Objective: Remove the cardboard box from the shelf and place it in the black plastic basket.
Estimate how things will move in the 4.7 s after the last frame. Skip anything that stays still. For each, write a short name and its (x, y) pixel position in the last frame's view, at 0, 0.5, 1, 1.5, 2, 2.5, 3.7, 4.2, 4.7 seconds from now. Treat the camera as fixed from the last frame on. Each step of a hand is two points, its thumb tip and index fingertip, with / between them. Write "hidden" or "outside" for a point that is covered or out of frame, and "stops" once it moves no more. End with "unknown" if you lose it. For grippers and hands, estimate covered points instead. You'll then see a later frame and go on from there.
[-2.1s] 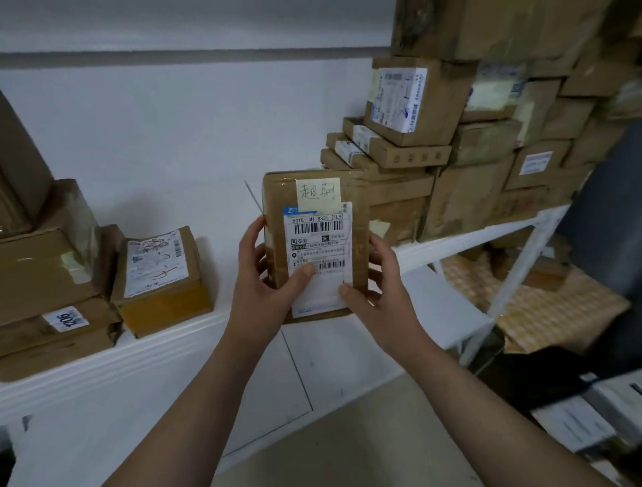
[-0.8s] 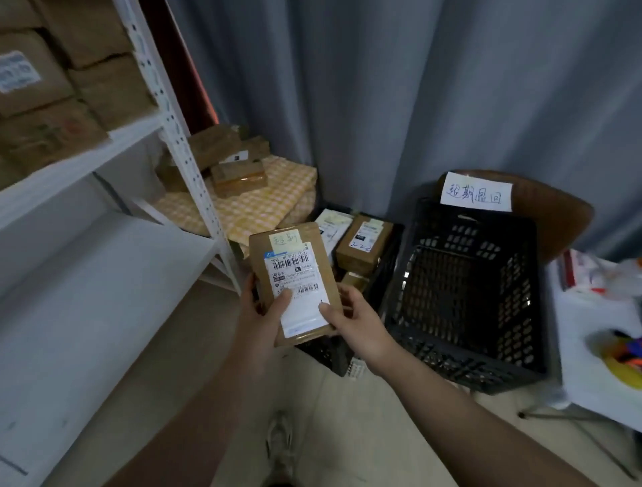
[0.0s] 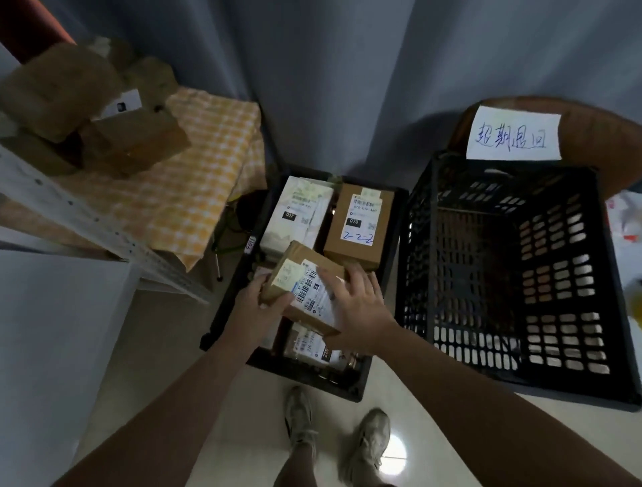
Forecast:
small cardboard box with blue-cornered label and yellow note: (307, 288) (325, 289) (329, 287) (325, 295) (331, 301) stops
left hand: (290, 295)/(280, 277) (294, 293)/(296, 286) (302, 295)/(298, 286) (297, 295)/(293, 283) (311, 315)/(299, 292) outside unknown
right hand: (319, 339)/(321, 261) (335, 323)/(326, 274) (342, 311)/(332, 270) (342, 306)/(339, 270) (368, 309)/(356, 268) outside/(78, 436) unknown

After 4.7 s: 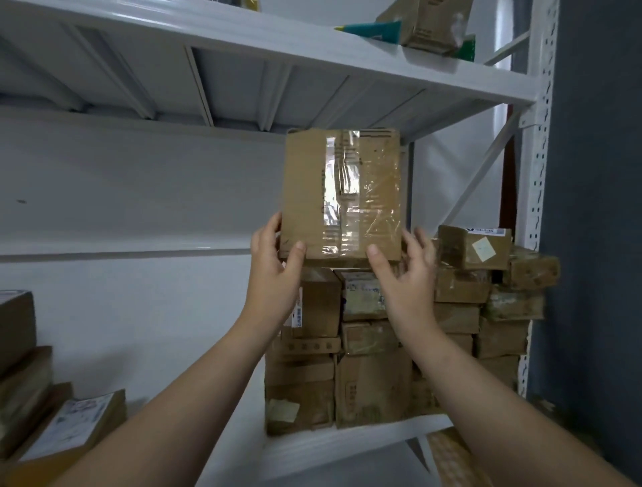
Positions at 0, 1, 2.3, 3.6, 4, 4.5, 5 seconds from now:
cardboard box labeled 150 and 2-2: (342, 196) (115, 411) outside outside outside hidden hidden
left hand: (299, 239)/(281, 209) (95, 444)/(91, 384) outside outside outside unknown
right hand: (370, 245)/(391, 221) (124, 452)/(199, 374) outside outside unknown

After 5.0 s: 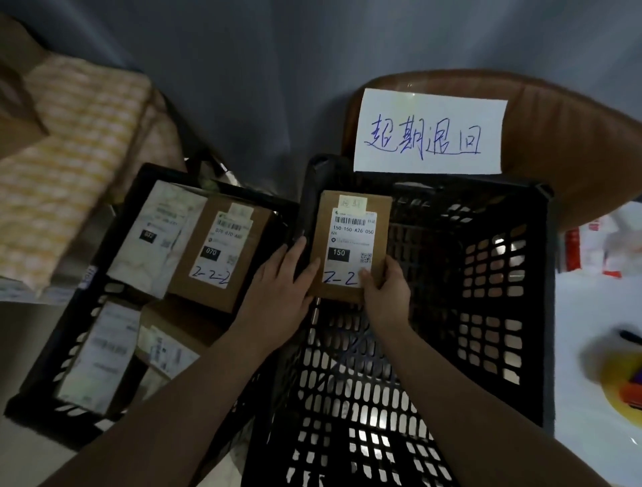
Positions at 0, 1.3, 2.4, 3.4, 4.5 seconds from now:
cardboard box labeled 150 and 2-2: (350, 246) (345, 270) stops
left hand: (304, 305)/(309, 263) (217, 332)/(213, 288) unknown
right hand: (366, 268)/(379, 254) (313, 268)/(315, 234) unknown

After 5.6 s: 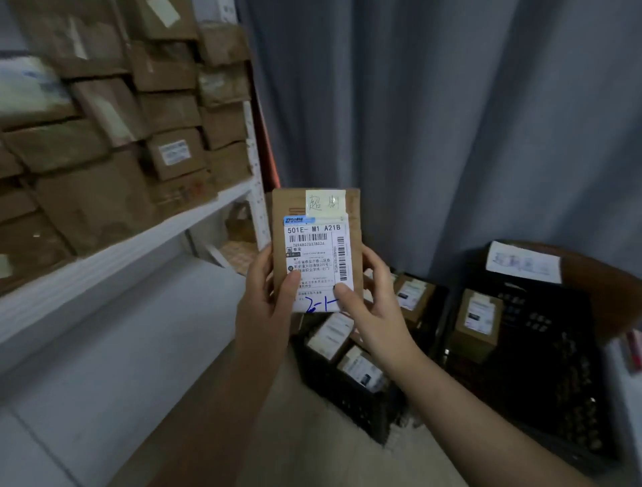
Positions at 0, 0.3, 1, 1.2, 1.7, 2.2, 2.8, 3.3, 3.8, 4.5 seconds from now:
cardboard box labeled 501E and 2-1: (317, 250) (456, 286) (454, 279) (419, 300) (361, 333) (364, 348) (365, 360) (372, 362) (372, 362) hidden
left hand: (299, 271)/(283, 243) (424, 296)/(417, 278) (452, 288)/(433, 267) (415, 308)/(394, 294) (359, 347)/(338, 334) (349, 345)/(342, 342) (346, 358)/(338, 351) (348, 331)/(342, 320) (302, 290)/(294, 276) outside
right hand: (334, 284)/(354, 242) (465, 314)/(472, 288) (461, 302)/(467, 289) (436, 315)/(433, 301) (360, 357)/(375, 321) (363, 369)/(371, 343) (376, 370)/(373, 353) (384, 332)/(381, 320) (343, 259)/(334, 251) (48, 240)/(34, 218)

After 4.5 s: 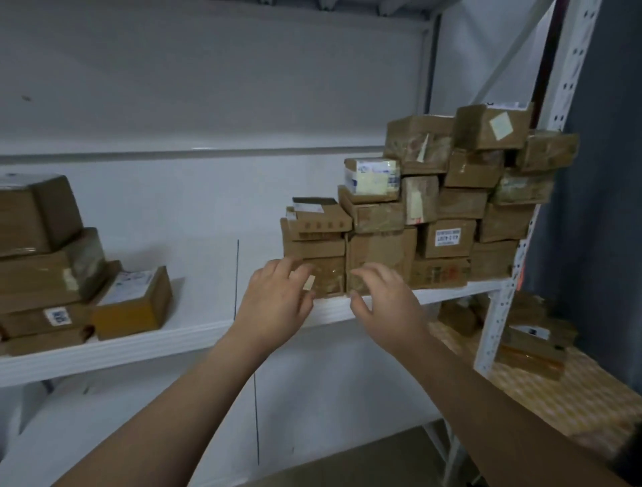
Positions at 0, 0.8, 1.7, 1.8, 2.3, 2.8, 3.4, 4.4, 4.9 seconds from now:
flat cardboard box with black stripe and line drawing: (321, 218) (295, 209) (192, 201) (183, 189) (176, 226) (128, 265) (111, 268) (134, 266) (134, 266)
flat cardboard box with Happy lettering: (306, 234) (306, 234) (306, 234) (306, 234) (306, 234) (306, 234) (306, 234) (308, 220) (280, 231)
left hand: (310, 292)/(306, 274) (281, 231)/(287, 214) (183, 226)/(180, 217) (171, 230)/(168, 212) (133, 256)/(135, 231) (135, 298)/(140, 277) (142, 289)/(133, 288) (312, 241)/(305, 218) (295, 242)/(301, 227)
right hand: (354, 290)/(352, 269) (311, 233)/(314, 217) (196, 249)/(200, 236) (196, 230)/(204, 208) (224, 217)/(236, 209) (160, 268)/(157, 253) (161, 274)/(153, 268) (317, 257)/(318, 230) (314, 249)/(314, 229)

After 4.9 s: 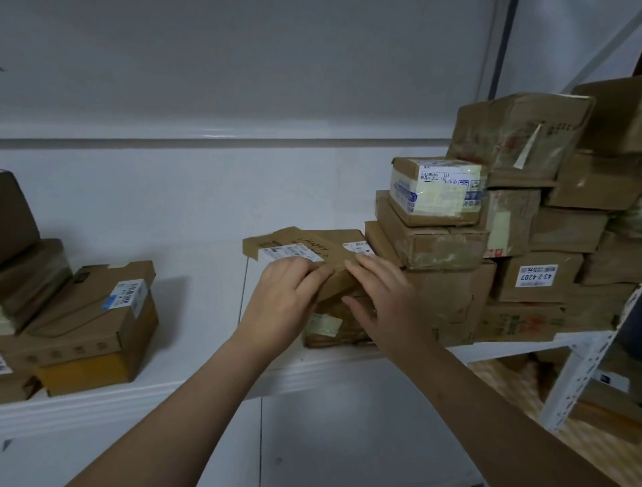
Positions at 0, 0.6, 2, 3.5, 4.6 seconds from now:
flat cardboard box with Happy lettering: (299, 259) (296, 269) (72, 297) (80, 299) (80, 299)
plain flat cardboard box with blue and white label: (346, 246) (346, 246) (346, 246) (328, 266) (259, 263)
left hand: (320, 282)/(329, 260) (241, 275)/(238, 252) (78, 336)/(97, 314) (310, 304)/(319, 280) (186, 312)/(193, 278)
right hand: (346, 292)/(348, 261) (373, 282)/(359, 261) (122, 356)/(109, 326) (368, 315)/(374, 286) (296, 301)/(315, 250)

